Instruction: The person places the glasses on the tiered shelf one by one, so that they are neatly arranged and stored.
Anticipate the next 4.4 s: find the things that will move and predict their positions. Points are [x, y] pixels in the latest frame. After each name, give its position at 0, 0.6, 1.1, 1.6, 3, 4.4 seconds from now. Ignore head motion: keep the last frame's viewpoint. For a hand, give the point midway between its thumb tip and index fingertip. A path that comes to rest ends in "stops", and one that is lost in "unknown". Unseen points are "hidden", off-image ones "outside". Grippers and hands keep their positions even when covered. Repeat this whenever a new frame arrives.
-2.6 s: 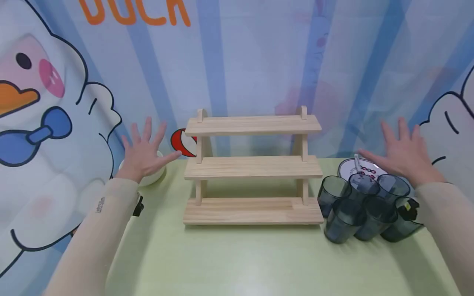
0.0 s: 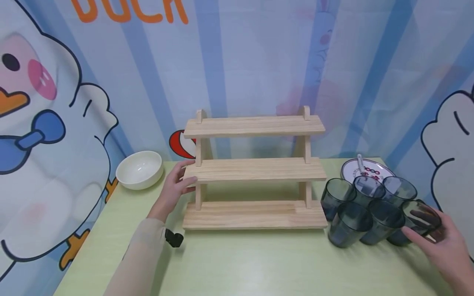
smoky blue glass: [413, 223] [420, 227] hidden hidden [256, 117] [238, 104]
right hand: [398, 207] [407, 210] unknown

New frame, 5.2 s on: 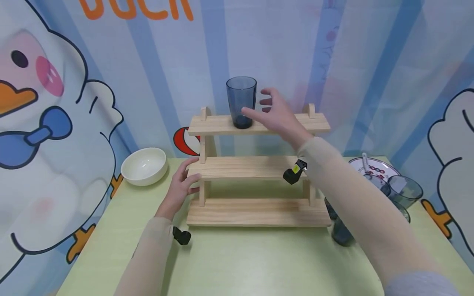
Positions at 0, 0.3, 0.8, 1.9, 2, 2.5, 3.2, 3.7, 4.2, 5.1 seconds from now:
smoky blue glass: hidden hidden [387, 224] [387, 224] [387, 224] [387, 224] [387, 224] [387, 223] [387, 223] [400, 226]

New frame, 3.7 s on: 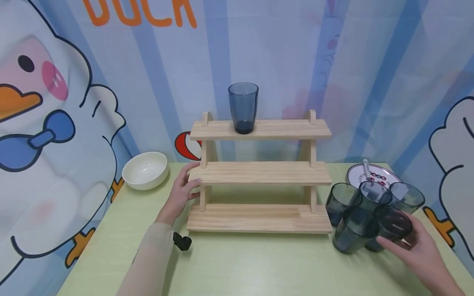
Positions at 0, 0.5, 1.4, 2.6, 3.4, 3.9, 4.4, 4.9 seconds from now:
smoky blue glass: [389, 229] [389, 230] [402, 233] [416, 175] [350, 137] [318, 123] [298, 111] [289, 108]
right hand: [372, 215] [370, 215] [387, 215] [400, 163] [340, 130] [310, 118] [291, 107] [282, 103]

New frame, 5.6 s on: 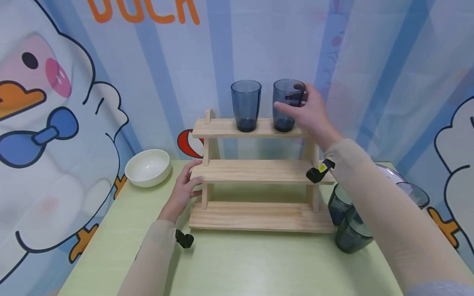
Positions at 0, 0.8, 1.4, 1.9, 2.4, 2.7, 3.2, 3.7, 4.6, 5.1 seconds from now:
right hand: [281, 97] [283, 97] [303, 105] [325, 120] [343, 152] [351, 176] [360, 208] [351, 217] stops

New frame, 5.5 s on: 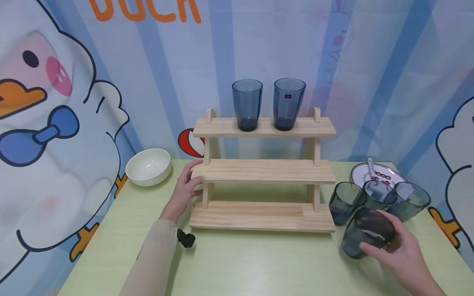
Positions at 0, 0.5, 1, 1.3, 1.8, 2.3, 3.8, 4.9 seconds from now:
smoky gray glass: [367, 234] [361, 229] [342, 217] [325, 206] [296, 180] [270, 162] [249, 151] [247, 150]
right hand: [355, 217] [350, 212] [332, 202] [317, 193] [290, 169] [265, 151] [246, 140] [245, 140]

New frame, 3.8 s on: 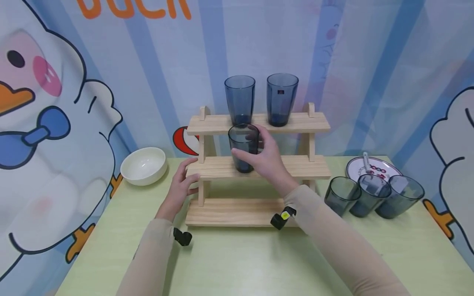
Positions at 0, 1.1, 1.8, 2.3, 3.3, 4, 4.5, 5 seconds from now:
right hand: [240, 138] [239, 137] [247, 142] [273, 156] [361, 167] [392, 172] [391, 179] [385, 183]

